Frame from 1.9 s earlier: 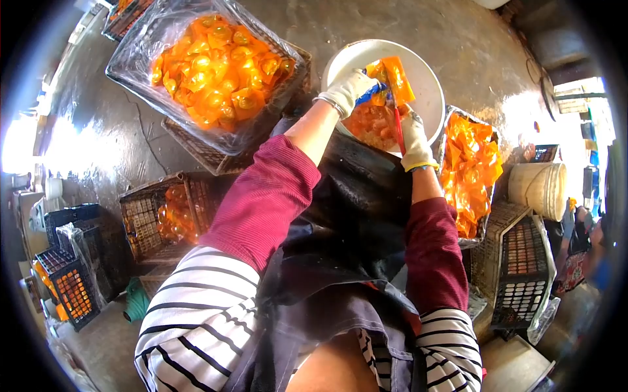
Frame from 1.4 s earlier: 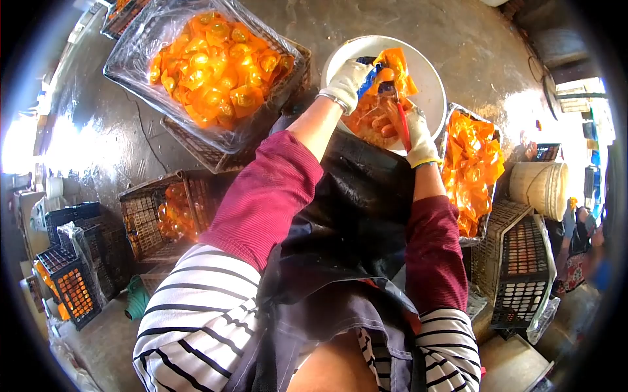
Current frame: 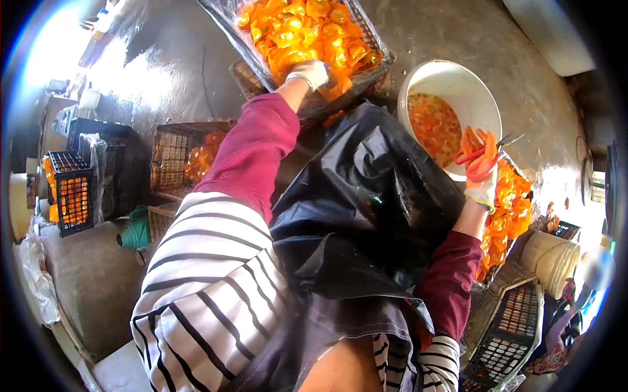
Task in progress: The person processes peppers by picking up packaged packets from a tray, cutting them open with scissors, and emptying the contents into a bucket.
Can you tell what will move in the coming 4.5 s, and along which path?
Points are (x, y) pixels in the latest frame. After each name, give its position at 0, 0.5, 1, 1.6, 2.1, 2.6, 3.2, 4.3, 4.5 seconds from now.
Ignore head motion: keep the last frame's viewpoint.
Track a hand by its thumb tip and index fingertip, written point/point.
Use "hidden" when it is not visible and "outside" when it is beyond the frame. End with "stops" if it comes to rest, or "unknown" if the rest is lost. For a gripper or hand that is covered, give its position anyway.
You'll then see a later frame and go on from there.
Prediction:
red-handled scissors: (485, 151) (450, 134) (459, 140) (460, 132) (460, 135) (464, 136) (462, 139) (489, 142) (467, 144)
orange pepper packet: (334, 82) (447, 84) (458, 93) (458, 93) (464, 109) (461, 109) (462, 110) hidden hidden
orange pepper packet: hidden hidden hidden hidden hidden hidden hidden (338, 57) (359, 44)
left hand: (325, 75)/(320, 75) (437, 71)/(432, 63) (449, 93)/(449, 72) (445, 83)/(449, 73) (445, 97)/(445, 93) (449, 90)/(453, 80) (458, 103)/(450, 100) (332, 46)/(329, 53) (358, 37)/(354, 33)
right hand: (497, 145)/(484, 132) (440, 131)/(444, 120) (451, 123)/(446, 126) (453, 127)/(457, 126) (455, 126)/(460, 123) (456, 127)/(452, 130) (454, 125)/(449, 129) (499, 133)/(484, 121) (469, 129)/(467, 118)

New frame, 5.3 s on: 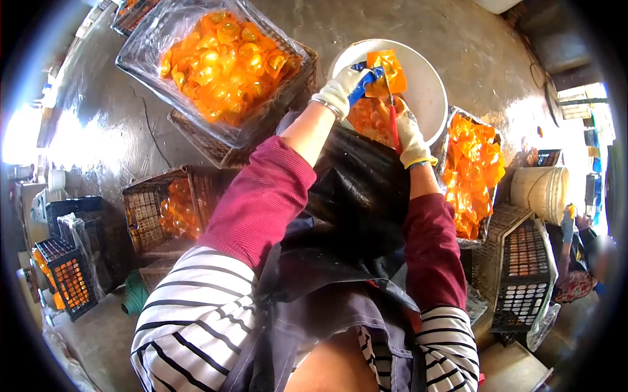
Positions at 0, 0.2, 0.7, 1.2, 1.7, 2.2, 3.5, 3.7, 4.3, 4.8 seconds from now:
red-handled scissors: (392, 112) (394, 112) (398, 112) (401, 114) (407, 107) (418, 109) (394, 106) (396, 107) (400, 109) (403, 107)
orange pepper packet: (386, 73) (385, 71) (386, 74) (387, 75) (394, 66) (406, 64) hidden hidden hidden hidden
orange pepper packet: hidden hidden hidden hidden hidden (259, 67) (389, 67) (387, 69) (388, 72) (390, 64)
left hand: (379, 72)/(376, 68) (377, 76)/(378, 71) (379, 70)/(378, 63) (384, 75)/(366, 55) (289, 71)/(282, 51) (256, 51)/(261, 50) (375, 69)/(370, 69) (378, 72)/(371, 74) (380, 76)/(384, 64) (398, 78)/(388, 52)
right hand: (385, 104)/(385, 99) (383, 105)/(388, 102) (383, 100)/(378, 104) (393, 99)/(383, 102) (400, 89)/(383, 95) (411, 89)/(391, 87) (388, 101)/(387, 94) (393, 106)/(394, 97) (390, 96)/(381, 97) (390, 96)/(379, 101)

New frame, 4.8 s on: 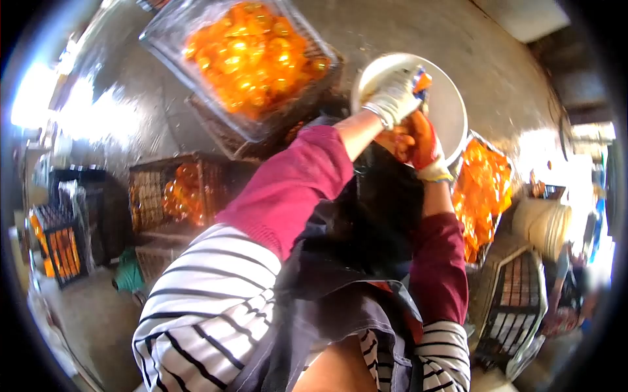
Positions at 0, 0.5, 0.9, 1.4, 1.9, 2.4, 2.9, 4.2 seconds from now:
red-handled scissors: (427, 127) (463, 146) (472, 149) (466, 152) (453, 141) (419, 128) stops
orange pepper packet: (420, 82) (489, 132) hidden hidden hidden hidden hidden hidden
orange pepper packet: hidden hidden hidden (304, 71) (295, 31) (361, 57) (402, 82) (416, 99)
left hand: (425, 97)/(419, 70) (297, 70)/(285, 43) (294, 65)/(288, 55) (306, 74)/(300, 67) (308, 35)/(297, 22) (359, 44)/(367, 47) (393, 54)/(402, 61) (399, 82)/(390, 80)
right hand: (416, 114)/(405, 118) (479, 137)/(471, 116) (490, 148)/(483, 126) (481, 142)/(470, 124) (472, 130)/(458, 116) (410, 116)/(403, 112) (405, 120)/(404, 122) (417, 125)/(420, 116)

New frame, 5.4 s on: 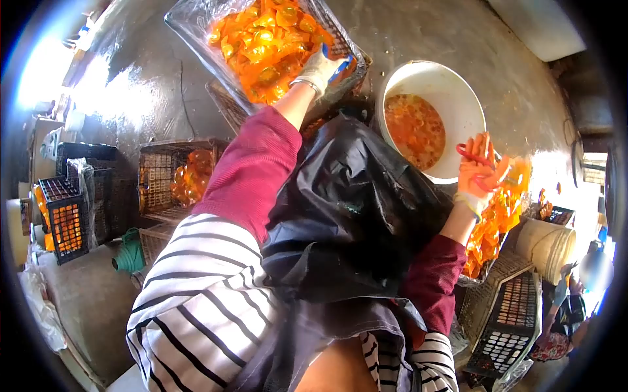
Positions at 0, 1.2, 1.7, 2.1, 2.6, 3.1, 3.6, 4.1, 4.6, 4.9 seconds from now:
red-handled scissors: (481, 160) (429, 140) (433, 139) (439, 137) (443, 140) (442, 147) (482, 172) (476, 162) (468, 149) (465, 156)
orange pepper packet: hidden (417, 73) (436, 89) (445, 96) (442, 98) (445, 90) hidden hidden hidden hidden
left hand: (351, 65)/(336, 47) (413, 62)/(414, 63) (434, 81)/(431, 79) (442, 101)/(438, 99) (438, 98)/(424, 91) (449, 109)/(434, 101) (272, 59)/(263, 38) (275, 56)/(269, 43) (289, 33)/(289, 37) (274, 24)/(283, 21)
right hand: (505, 157)/(489, 139) (417, 131)/(416, 126) (423, 125)/(420, 125) (432, 126)/(428, 127) (435, 128)/(433, 124) (438, 125)/(425, 125) (493, 159)/(494, 148) (498, 153)/(485, 135) (486, 133)/(471, 123) (477, 139)/(461, 131)

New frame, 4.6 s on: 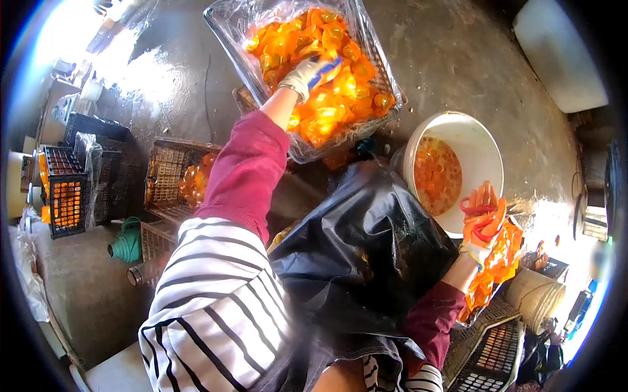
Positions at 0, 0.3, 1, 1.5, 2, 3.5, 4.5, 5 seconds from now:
red-handled scissors: (485, 211) (480, 216) (459, 197) (456, 197) (461, 193) (461, 196) (489, 227) (479, 210)
orange pepper packet: (329, 67) (333, 67) (460, 144) (458, 143) (474, 159) (469, 160) hidden hidden
left hand: (334, 60)/(333, 63) (324, 50)/(333, 47) (467, 122)/(457, 127) (436, 135)/(450, 122) (464, 160)/(456, 156) (473, 150)/(468, 151) (375, 123)/(360, 104) (369, 75)/(378, 78)
right hand: (504, 200)/(492, 186) (494, 203)/(482, 191) (452, 190)/(451, 185) (448, 190)/(450, 183) (455, 185)/(459, 179) (461, 187)/(452, 185) (508, 225)/(502, 207) (486, 201)/(474, 188)

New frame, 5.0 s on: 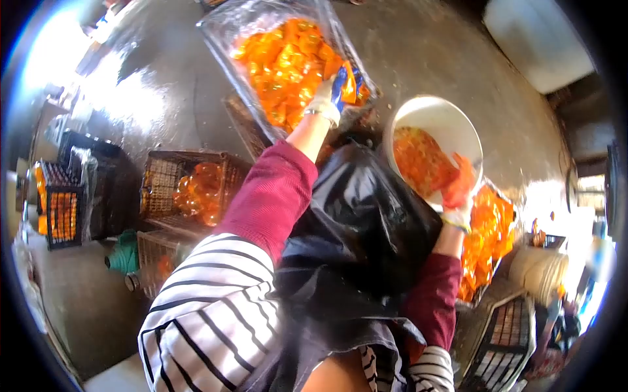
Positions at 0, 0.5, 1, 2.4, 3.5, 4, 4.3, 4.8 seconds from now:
red-handled scissors: (461, 178) (435, 172) (437, 168) (443, 173) (452, 167) (471, 186) (471, 192) (462, 183)
plastic-lined tray of packets: (286, 67) (286, 67) (286, 67) (286, 67) (292, 76) (293, 81) (292, 74) (292, 74)
orange pepper packet: (346, 83) (434, 131) (442, 131) (448, 139) (458, 134) (509, 172) hidden hidden
left hand: (343, 70)/(351, 73) (435, 113)/(422, 114) (427, 134)/(420, 134) (439, 132)/(434, 120) (291, 84)/(291, 78) (259, 96)/(255, 88) (307, 133)/(321, 118) (298, 143)/(306, 134)
right hand: (466, 167)/(453, 159) (425, 166)/(426, 162) (431, 162)/(435, 157) (440, 164)/(443, 165) (454, 166)/(446, 158) (488, 176)/(471, 167) (495, 192)/(477, 171) (475, 171)/(462, 162)

